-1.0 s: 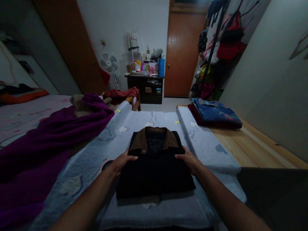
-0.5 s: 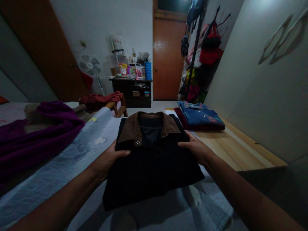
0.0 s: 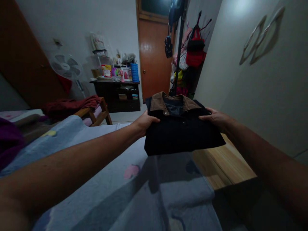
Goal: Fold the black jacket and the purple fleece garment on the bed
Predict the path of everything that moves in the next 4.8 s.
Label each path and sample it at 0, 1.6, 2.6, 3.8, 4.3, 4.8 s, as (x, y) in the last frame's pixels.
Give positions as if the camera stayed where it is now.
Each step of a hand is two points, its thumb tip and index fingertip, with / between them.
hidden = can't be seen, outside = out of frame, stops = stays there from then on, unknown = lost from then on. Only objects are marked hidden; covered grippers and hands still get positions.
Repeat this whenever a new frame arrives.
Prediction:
black jacket with brown collar: (180, 125) (187, 116) stops
left hand: (160, 122)/(158, 109) (182, 113)/(183, 106) (165, 145)/(164, 133) (100, 215)/(105, 194) (60, 214)/(71, 194) outside

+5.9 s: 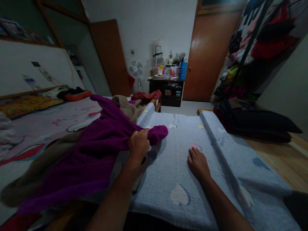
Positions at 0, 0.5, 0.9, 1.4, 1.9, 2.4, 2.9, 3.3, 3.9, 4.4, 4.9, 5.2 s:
purple fleece garment: (96, 149) (107, 150) (111, 145) (109, 143) (121, 145) (134, 143) (141, 145) (142, 144) (150, 136) (153, 138) (154, 138) (162, 136)
left hand: (145, 138)/(149, 130) (163, 152)/(168, 147) (127, 148)/(120, 136) (129, 143)/(129, 140) (162, 148)/(165, 146) (180, 168)/(184, 166) (130, 144)/(118, 136) (118, 142)/(114, 132) (170, 149)/(174, 139) (167, 145)/(166, 140) (170, 143)/(153, 128) (176, 143)/(179, 128)
right hand: (190, 157)/(189, 150) (190, 157)/(189, 150) (190, 157)/(190, 150) (190, 157)/(190, 150) (190, 156)/(190, 150) (190, 157)/(190, 150) (190, 157)/(190, 150) (190, 157)/(189, 151) (190, 157)/(189, 150) (190, 156)/(189, 150) (190, 157)/(189, 151) (194, 152)/(191, 148)

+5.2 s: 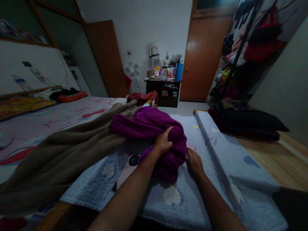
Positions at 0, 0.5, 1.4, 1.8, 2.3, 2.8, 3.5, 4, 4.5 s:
purple fleece garment: (156, 136) (168, 141) (177, 147) (176, 147) (176, 147) (176, 147) (176, 147) (176, 147) (176, 144)
taupe fleece garment: (65, 154) (65, 154) (65, 154) (91, 138) (92, 137) (93, 129) (98, 124) (95, 133) (95, 133)
left hand: (170, 143)/(173, 128) (179, 156)/(185, 142) (176, 151)/(179, 148) (151, 130)/(153, 129) (151, 129)/(153, 129) (139, 106)/(130, 102) (136, 115)/(136, 112) (140, 121)/(137, 116) (183, 156)/(180, 145)
right hand: (188, 152)/(185, 148) (197, 151)/(197, 143) (180, 141)/(178, 138) (179, 144)/(179, 139) (180, 144)/(179, 139) (180, 144)/(179, 139) (180, 144)/(179, 139) (180, 144)/(179, 139) (189, 143)/(187, 137)

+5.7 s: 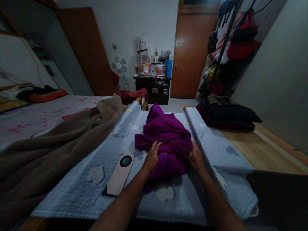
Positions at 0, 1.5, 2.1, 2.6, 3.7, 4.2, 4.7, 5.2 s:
purple fleece garment: (165, 142) (166, 143) (159, 145) (158, 145) (158, 146) (162, 154) stops
left hand: (166, 153)/(162, 143) (157, 163)/(155, 148) (159, 167)/(150, 139) (154, 155)/(150, 141) (149, 145)/(154, 142) (136, 155)/(142, 150) (150, 139)/(148, 127) (154, 139)/(148, 130)
right hand: (190, 148)/(187, 139) (188, 147)/(188, 143) (164, 143)/(161, 130) (175, 156)/(170, 154) (173, 170)/(167, 163) (193, 159)/(188, 151) (188, 168)/(183, 151) (186, 159)/(184, 154)

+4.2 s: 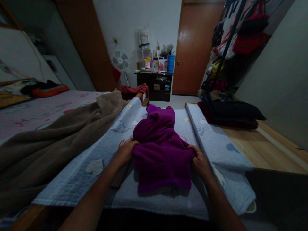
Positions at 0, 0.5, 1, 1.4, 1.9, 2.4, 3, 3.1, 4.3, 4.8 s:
purple fleece garment: (161, 149) (161, 150) (162, 150) (162, 145) (160, 151) (160, 151) (161, 150) (161, 150) (169, 139) (164, 130)
left hand: (135, 149)/(140, 145) (149, 134)/(148, 122) (153, 134)/(147, 125) (138, 130)/(130, 122) (138, 168)/(140, 138) (147, 155)/(143, 134) (153, 162)/(161, 144) (149, 151)/(152, 135) (156, 132)/(155, 131) (148, 119)/(147, 119)
right hand: (192, 155)/(187, 147) (186, 163)/(182, 147) (185, 155)/(183, 150) (197, 143)/(199, 138) (180, 160)/(176, 139) unknown

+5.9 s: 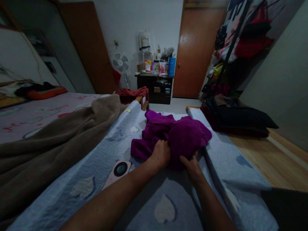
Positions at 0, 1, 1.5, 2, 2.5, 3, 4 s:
purple fleece garment: (173, 138) (173, 136) (170, 132) (166, 140) (165, 137) (165, 139) (170, 137)
left hand: (169, 154)/(169, 152) (158, 134)/(164, 127) unknown
right hand: (180, 155)/(191, 144) (183, 142)/(192, 137) (191, 126)/(193, 121) (178, 142)/(190, 135) (176, 134)/(181, 124) (191, 135)/(189, 132) (202, 124)/(197, 125)

